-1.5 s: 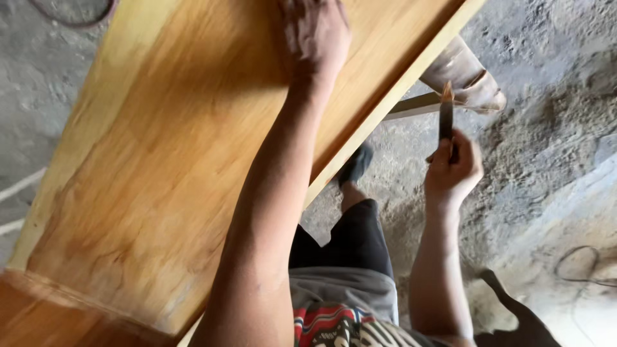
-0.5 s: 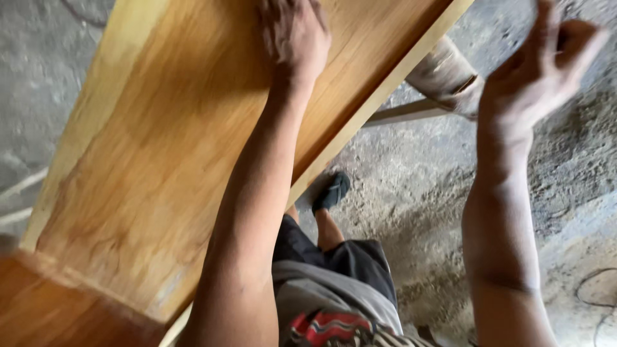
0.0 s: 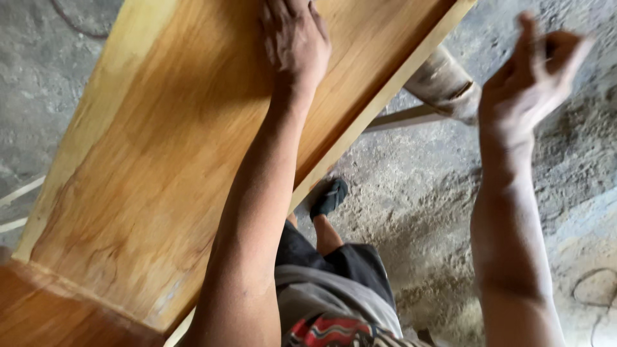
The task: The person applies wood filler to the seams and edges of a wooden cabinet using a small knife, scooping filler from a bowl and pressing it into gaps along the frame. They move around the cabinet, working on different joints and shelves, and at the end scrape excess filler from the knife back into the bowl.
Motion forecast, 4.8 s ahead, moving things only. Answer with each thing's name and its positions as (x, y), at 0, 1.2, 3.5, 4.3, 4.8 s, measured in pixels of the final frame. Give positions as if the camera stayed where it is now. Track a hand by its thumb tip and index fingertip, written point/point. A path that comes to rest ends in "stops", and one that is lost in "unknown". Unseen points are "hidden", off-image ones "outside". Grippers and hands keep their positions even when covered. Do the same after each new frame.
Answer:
small knife with a dark handle: hidden (481, 36) (569, 4) (562, 13) (493, 20)
left hand: (312, 6)/outside (313, 2)/outside (330, 9)/(327, 14) (327, 10)/(323, 17) (326, 10)/(321, 19)
right hand: (532, 45)/(526, 13) (507, 46)/(499, 42) (562, 47)/(540, 23) (538, 38)/(522, 24) (511, 45)/(501, 21)

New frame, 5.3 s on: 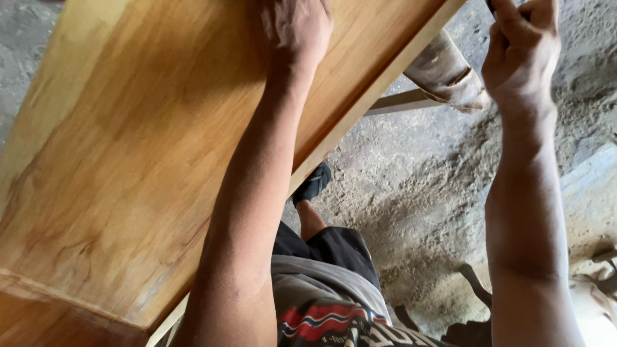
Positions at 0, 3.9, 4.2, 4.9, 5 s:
small knife with a dark handle: (492, 7) (408, 123) (407, 106) (423, 43) (420, 15)
right hand: (509, 23)/outside (409, 127)/(410, 119) (417, 117)/(413, 98) (438, 47)/(433, 36) (437, 26)/(424, 9)

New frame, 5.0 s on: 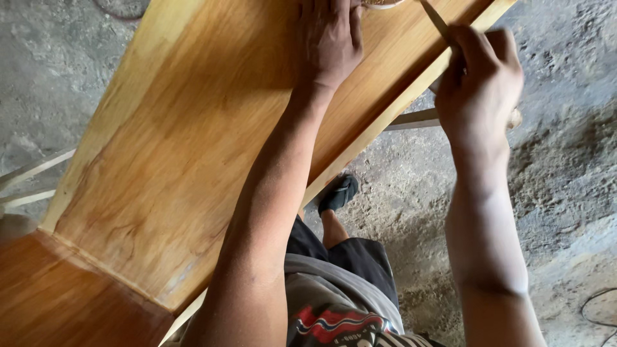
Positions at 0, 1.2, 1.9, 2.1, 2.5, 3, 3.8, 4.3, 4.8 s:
small knife with a dark handle: (447, 37) (480, 120) (479, 158) (429, 182) (390, 215) outside outside outside outside
small round bowl of wood filler: (382, 2) outside (324, 119) (364, 133) (355, 167) (398, 45) hidden hidden hidden
left hand: (358, 8)/outside (368, 6)/outside (319, 162)/(312, 159) (337, 182)/(328, 169) (333, 207)/(325, 199) (371, 81)/(364, 76) unknown
right hand: (464, 47)/(452, 31) (478, 133)/(475, 123) (495, 167)/(482, 159) (463, 195)/(443, 182) (419, 227)/(392, 217) outside outside outside outside

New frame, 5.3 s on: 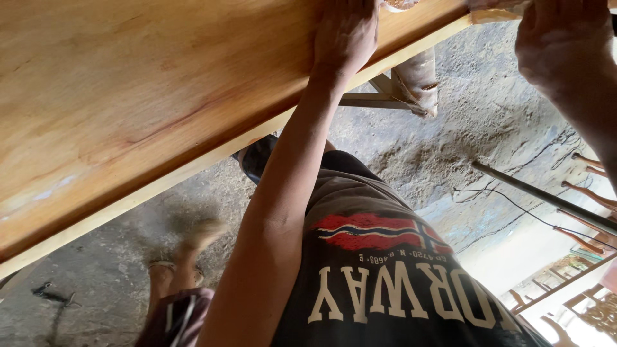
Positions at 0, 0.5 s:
small knife with a dark handle: (525, 10) (553, 20)
right hand: (538, 31)/(548, 14) (543, 31)/(560, 29)

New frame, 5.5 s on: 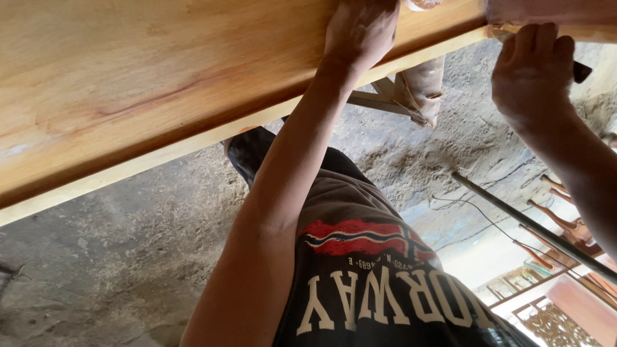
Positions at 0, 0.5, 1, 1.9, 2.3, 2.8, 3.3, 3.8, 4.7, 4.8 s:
small knife with a dark handle: (535, 50) (546, 39) (521, 44) (484, 52) (467, 96) (431, 118) (428, 103) (433, 129) (561, 61) (560, 56)
small round bowl of wood filler: hidden hidden (423, 1) outside outside (314, 57) (364, 67) (389, 55) outside outside
right hand: (523, 56)/(535, 55) (525, 53)/(536, 48) (521, 51)/(528, 40) (493, 68)/(496, 55) (469, 106)/(469, 95) (441, 117)/(439, 109) (436, 107)/(433, 100) (444, 143)/(441, 132) (544, 73)/(555, 60) (541, 71)/(554, 54)

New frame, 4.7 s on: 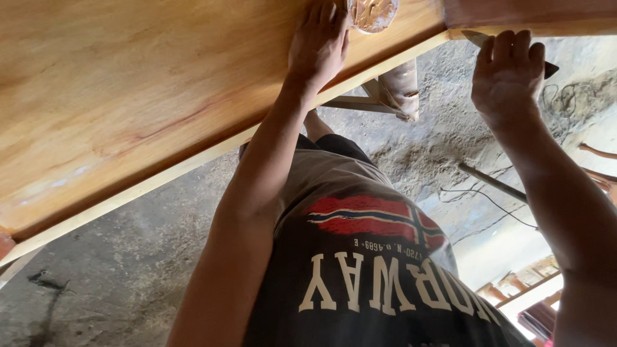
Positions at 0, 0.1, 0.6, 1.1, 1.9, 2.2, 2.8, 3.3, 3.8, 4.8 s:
small knife with a dark handle: (506, 52) (505, 47) (522, 52) (503, 53) (519, 49) (474, 56) (454, 53) (468, 59) (456, 59) (441, 50)
small round bowl of wood filler: (373, 12) (374, 12) (375, 11) (373, 9) (370, 7) (367, 7) (364, 6) (359, 0) outside outside
left hand: (345, 31)/(341, 17) (346, 32)/(343, 12) (348, 32)/(344, 9) (346, 31)/(341, 11) (345, 32)/(341, 14) (342, 33)/(337, 18) (340, 31)/(335, 18) (333, 29)/(327, 20) (327, 28)/(321, 22) (332, 27)/(327, 19)
right hand: (495, 63)/(501, 51) (492, 62)/(500, 47) (513, 53)/(510, 58) (492, 58)/(502, 55) (510, 54)/(514, 51) (471, 70)/(481, 48) (461, 74)/(465, 53) (455, 79)/(463, 51) (462, 77)/(465, 54) (446, 69)/(452, 50)

